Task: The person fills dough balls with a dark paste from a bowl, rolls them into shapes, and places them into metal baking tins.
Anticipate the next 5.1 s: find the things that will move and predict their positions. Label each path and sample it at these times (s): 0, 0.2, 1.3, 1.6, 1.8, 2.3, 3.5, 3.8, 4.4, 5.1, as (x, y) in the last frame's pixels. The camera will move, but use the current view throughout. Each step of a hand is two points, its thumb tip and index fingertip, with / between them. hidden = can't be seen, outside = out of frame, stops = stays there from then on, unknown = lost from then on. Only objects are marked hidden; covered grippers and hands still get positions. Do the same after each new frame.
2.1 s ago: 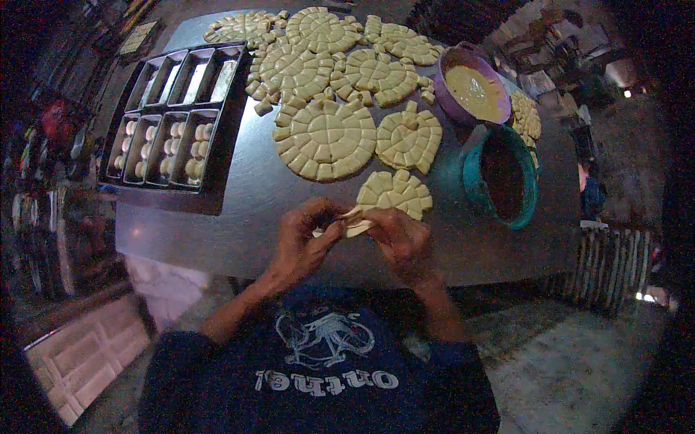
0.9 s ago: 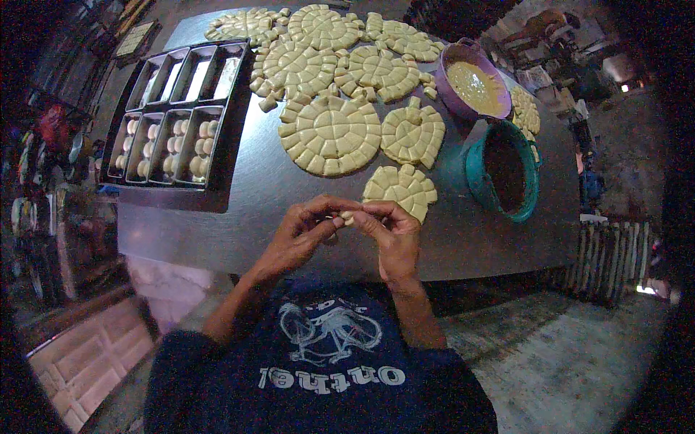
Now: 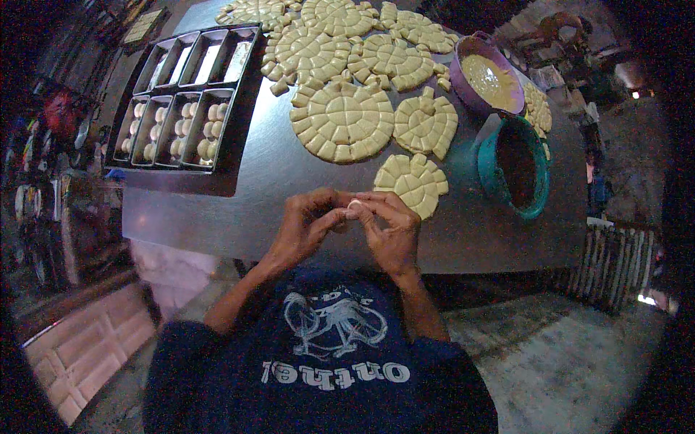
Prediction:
filled dough ball: hidden hidden (439, 186) (440, 188) (442, 200) (439, 231) (467, 87) (458, 87) (476, 93) (401, 186)
left hand: (351, 210)/(353, 206) (346, 200)/(344, 182) (273, 197)/(268, 175) (295, 196)/(291, 176) (312, 193)/(308, 175) (441, 217)/(437, 195) (367, 193)/(367, 192) (356, 192)/(355, 193) (404, 182)/(405, 177) (376, 180)/(380, 177)
right hand: (358, 208)/(358, 201) (359, 201)/(360, 202) (408, 206)/(403, 193) (443, 194)/(442, 185) (449, 212)/(450, 207) (441, 241)/(436, 230) (470, 91)/(462, 82) (466, 94)/(455, 86) (479, 100)/(467, 77) (410, 204)/(415, 180)

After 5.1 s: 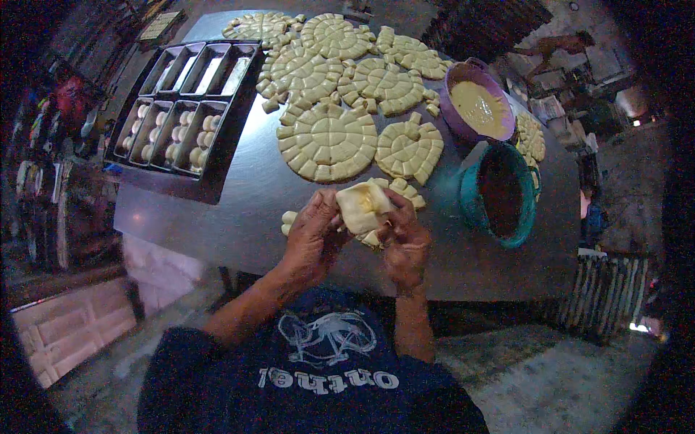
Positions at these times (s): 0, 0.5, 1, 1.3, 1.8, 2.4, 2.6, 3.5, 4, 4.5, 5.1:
filled dough ball: (331, 229) (331, 229) (331, 229) (331, 229) (331, 229) (331, 229) (331, 229) (331, 229) (330, 225) (311, 225) hidden
filled dough ball: (363, 206) (348, 232) (323, 234) (328, 213) (331, 219) (337, 231) (334, 235) (331, 246) (328, 237) (312, 236) hidden
cluster of small dough balls: (290, 222) (290, 222) (290, 222) (290, 222) (290, 222) (290, 222) (290, 222) (290, 222) (301, 229) (302, 230) (326, 235)
left hand: (339, 199)/(347, 197) (327, 234)/(331, 224) (324, 211)/(334, 215) (323, 214)/(331, 206) (326, 216)/(333, 204) (324, 239)/(330, 228) (329, 238)/(331, 232) (301, 226)/(300, 196) (285, 239)/(288, 213) (294, 238)/(301, 218) (306, 239)/(309, 222)
right hand: (375, 225)/(380, 202) (358, 241)/(354, 212) (347, 240)/(342, 224) (331, 231)/(332, 213) (337, 233)/(345, 216) (335, 235)/(344, 214) (337, 236)/(340, 225) (336, 252)/(335, 241) (328, 247)/(333, 224) (311, 247)/(315, 217) (327, 243)/(327, 224)

